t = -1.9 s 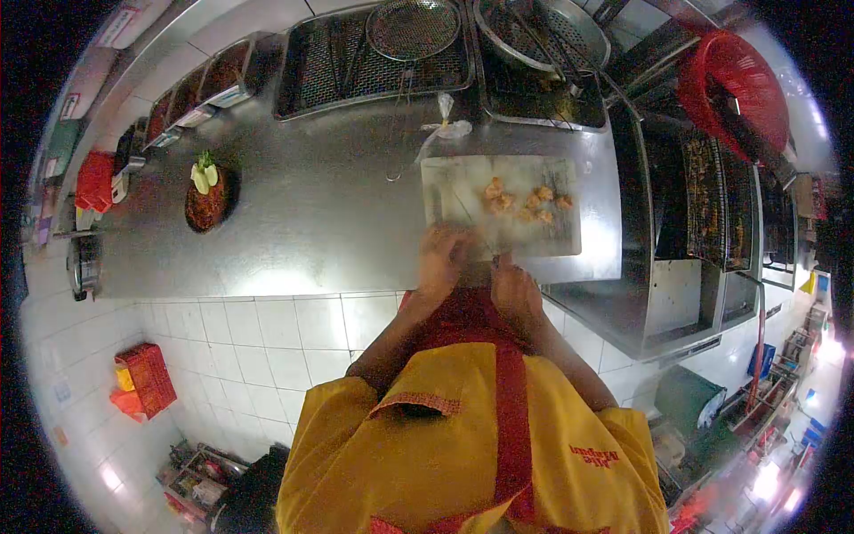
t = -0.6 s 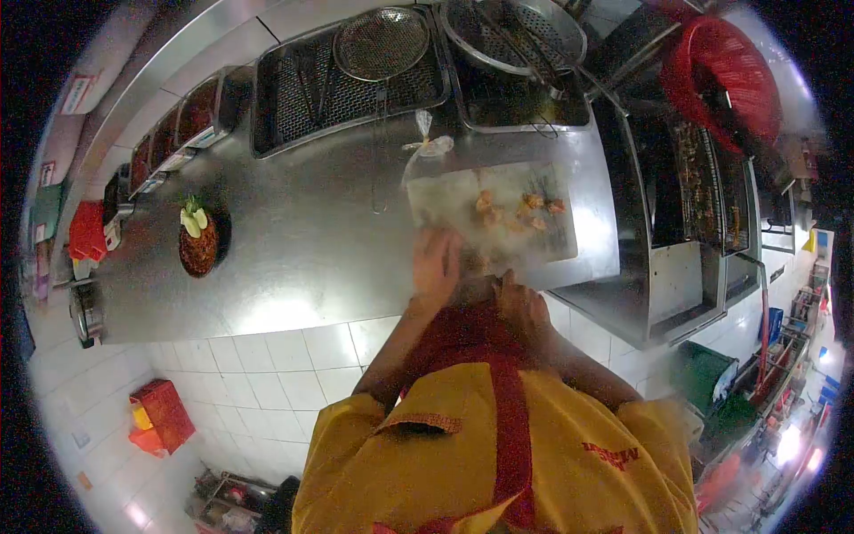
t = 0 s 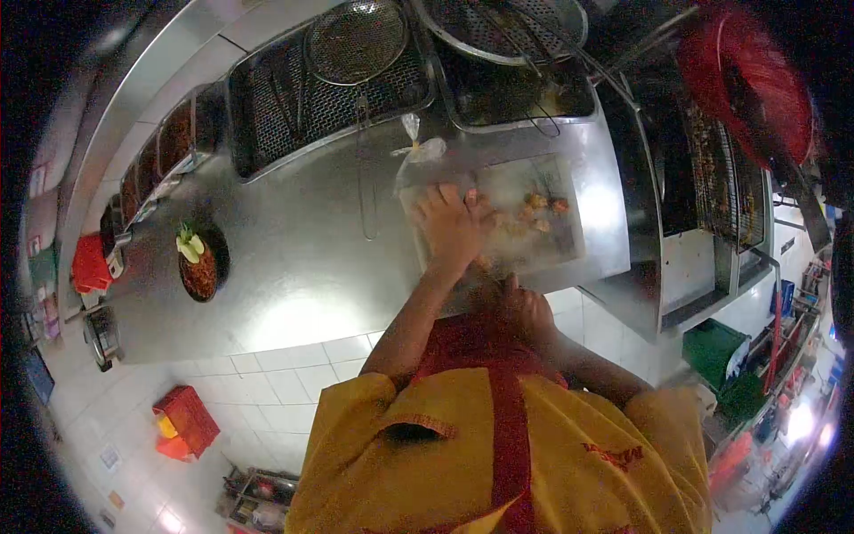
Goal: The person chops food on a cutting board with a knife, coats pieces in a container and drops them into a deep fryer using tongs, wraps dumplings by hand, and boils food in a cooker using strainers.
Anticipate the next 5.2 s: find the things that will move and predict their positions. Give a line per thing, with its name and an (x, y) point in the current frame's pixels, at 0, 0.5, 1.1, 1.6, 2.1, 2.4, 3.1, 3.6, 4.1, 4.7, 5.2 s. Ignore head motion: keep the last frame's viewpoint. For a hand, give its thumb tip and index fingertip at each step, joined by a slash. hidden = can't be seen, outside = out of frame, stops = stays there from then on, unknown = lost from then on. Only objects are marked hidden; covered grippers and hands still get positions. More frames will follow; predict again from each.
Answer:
black-handled knife: hidden hidden hidden (492, 284) (490, 283) (489, 278) (520, 311) (586, 252) (601, 259) stops
red-handled fryer basket: (727, 180) (727, 180) (727, 180) (727, 180) (727, 180) (727, 180) (727, 180) (727, 180) (728, 183) (753, 167) (753, 215)
long-handled round wire strainer: (356, 41) (356, 41) (356, 41) (356, 41) (356, 41) (356, 41) (356, 41) (356, 41) (356, 41) (356, 41) (341, 71)
left hand: (472, 193)/(449, 188) (483, 196)/(458, 190) (485, 204)/(459, 196) (482, 279)/(471, 266) (478, 277)/(469, 263) (486, 277)/(478, 264) (473, 264)/(460, 249) (511, 256)/(503, 225) (453, 311)/(438, 290) (348, 173)/(371, 167) (328, 232)/(340, 237)
right hand: (510, 294)/(511, 272) (506, 302)/(514, 278) (503, 308)/(509, 293) (497, 303)/(508, 283) (503, 298)/(511, 288) (500, 303)/(507, 290) (536, 340)/(545, 332) (585, 261)/(597, 248) (745, 286)/(773, 282) (744, 309)/(744, 316) (688, 333)/(680, 345)

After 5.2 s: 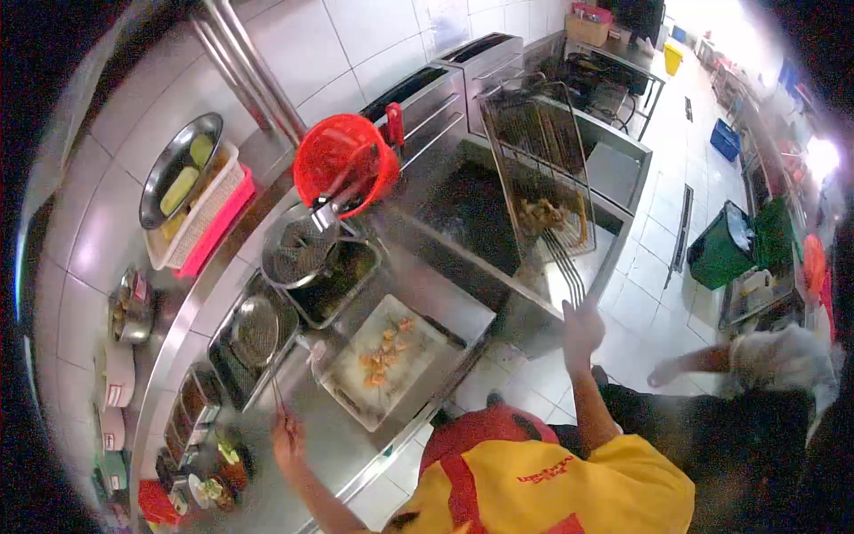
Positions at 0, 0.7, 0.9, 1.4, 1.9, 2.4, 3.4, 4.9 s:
red-handled fryer basket: (538, 167) (574, 167) (562, 150) (523, 170) (511, 151) (568, 124) (489, 168) (494, 179)
long-handled round wire strainer: (255, 331) (490, 287) (552, 253) (561, 250) (552, 240) (438, 281) (333, 345) (237, 481)
left hand: (278, 411)/(285, 412) (451, 396)/(449, 406) (502, 355)/(494, 367) (511, 350)/(507, 353) (491, 350)/(490, 352) (413, 406)/(417, 405) (360, 468)/(364, 470) (358, 436)/(358, 434)
right hand: (563, 301)/(574, 314) (577, 298)/(577, 299) (579, 310)/(583, 303) (592, 307)/(592, 304) (593, 285)/(595, 282) (615, 268)/(623, 266) (567, 204)/(569, 207) (396, 349)/(393, 343)

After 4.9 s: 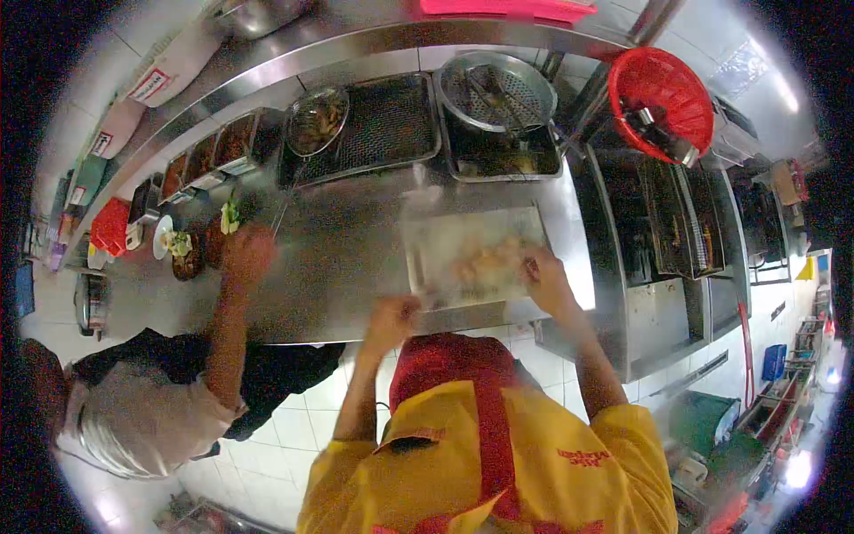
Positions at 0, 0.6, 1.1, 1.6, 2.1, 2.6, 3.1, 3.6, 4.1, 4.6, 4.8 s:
white square plastic container: hidden hidden hidden hidden (483, 325) (437, 434) (389, 314) (407, 268) (423, 273) stops
long steel tongs: hidden hidden hidden hidden hidden (431, 446) (431, 446) (431, 446) (407, 255) (379, 261) (375, 259)
chopped golden food pieces: (491, 264) (491, 264) (491, 264) (491, 264) (491, 264) (491, 264) (491, 264) (477, 264) (486, 250) (435, 273) (416, 282)
left hand: (410, 314)/(410, 311) (468, 294)/(464, 295) (498, 291)/(494, 292) (502, 285)/(498, 286) (476, 355)/(474, 360) (421, 469)/(422, 478) (375, 365)/(382, 373) (390, 290)/(383, 310) (385, 243)/(379, 231) (339, 271)/(332, 250) (333, 274)/(325, 251)
right hand: (523, 269)/(524, 260) (545, 366)/(549, 361) (575, 420)/(579, 417) (580, 439)/(582, 437) (562, 462)/(565, 459) (524, 401)/(533, 378) (490, 282)/(505, 244) (489, 267)/(492, 256) (497, 219)/(504, 229) (419, 276)/(415, 256) (417, 269)/(412, 245)

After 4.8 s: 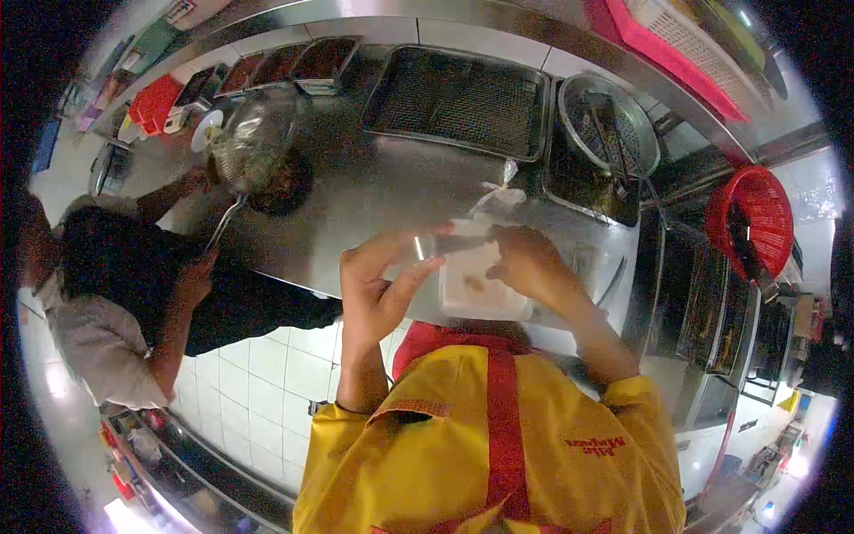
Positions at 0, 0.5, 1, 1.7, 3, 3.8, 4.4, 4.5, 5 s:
long steel tongs: (451, 244) (429, 248) (413, 256) hidden (361, 258) (366, 264) (367, 265) (363, 266) (498, 243)
left hand: (437, 259)/(435, 230) (412, 266)/(402, 232) (415, 264)/(406, 240) (645, 246)/(649, 219) (274, 247)/(298, 206) (333, 269)/(335, 215) (355, 270)/(349, 222) (350, 271)/(343, 223) (560, 179)/(520, 148)
right hand: (491, 271)/(493, 245) (492, 252)/(495, 233) (531, 283)/(547, 257) (517, 270)/(531, 258) (485, 265)/(478, 237) (586, 256)/(593, 243) (674, 252)/(686, 249) (700, 268)/(704, 268) (595, 341)/(594, 338)

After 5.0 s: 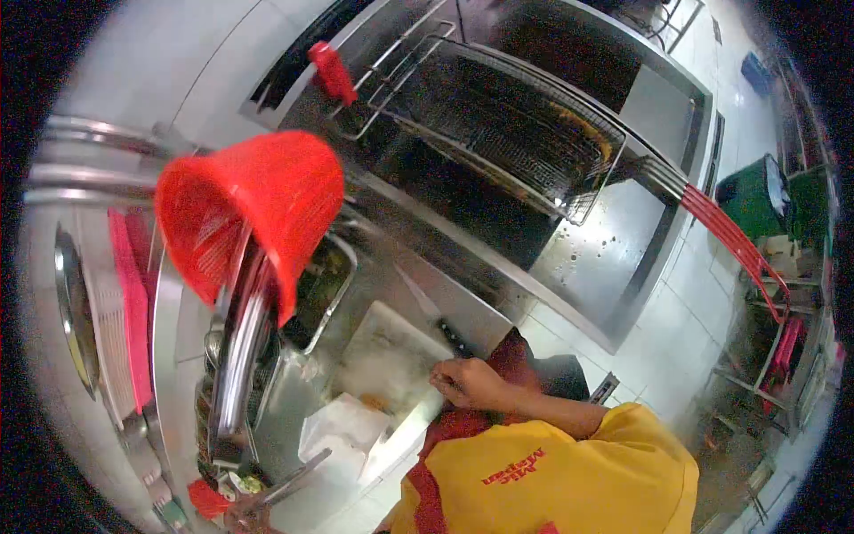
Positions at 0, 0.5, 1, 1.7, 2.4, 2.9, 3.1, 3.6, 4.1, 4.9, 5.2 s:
white square plastic container: (344, 434) (344, 434) (344, 434) (344, 434) (344, 434) (344, 434) (344, 434) (344, 434) (344, 434) (351, 426) (358, 409)
long steel tongs: (287, 483) (290, 505) outside outside (591, 449) (592, 454) (567, 443) (535, 467) (569, 472) (349, 447) (358, 426)
left hand: (232, 500)/(227, 490) outside outside outside (586, 493)/(591, 487) (467, 386)/(467, 377) (480, 379)/(481, 368) (431, 462)/(428, 460) (376, 502)/(376, 499) (343, 459)/(311, 452) (351, 444)/(311, 441)
right hand: (439, 383)/(439, 377) (442, 380)/(438, 370) (380, 406)/(360, 396) (311, 489)/(304, 474) (585, 462)/(580, 452) (587, 455)/(581, 458) (560, 451)/(554, 451) (527, 475)/(521, 479) (567, 486)/(566, 478) (372, 458)/(366, 446) (379, 433)/(371, 422)

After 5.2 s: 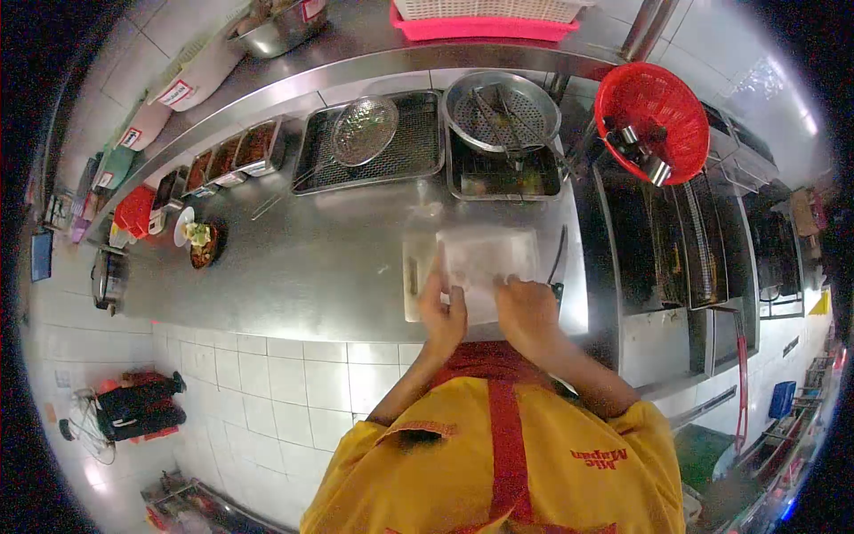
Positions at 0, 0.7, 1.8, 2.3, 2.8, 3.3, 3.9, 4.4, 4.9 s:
white square plastic container: (487, 271) (492, 260) (489, 259) (495, 257) (500, 252) (498, 246) (534, 277) (564, 421) (493, 482)
long steel tongs: (491, 280) (500, 287) (527, 261) (517, 267) (496, 279) (512, 272) (527, 274) (565, 423) (507, 496)
left hand: (455, 288)/(440, 248) (467, 282)/(455, 249) (460, 275)/(445, 242) (468, 278)/(456, 245) (471, 272)/(463, 237) (476, 265)/(473, 230) (501, 282)/(500, 243) (558, 409)/(589, 394) (510, 476)/(521, 472)
right hand: (506, 300)/(506, 288) (519, 307)/(525, 294) (532, 280)/(538, 271) (520, 284)/(522, 273) (512, 297)/(517, 295) (520, 282)/(525, 281) (537, 299)/(543, 283) (554, 435)/(558, 438) (499, 506)/(500, 505)

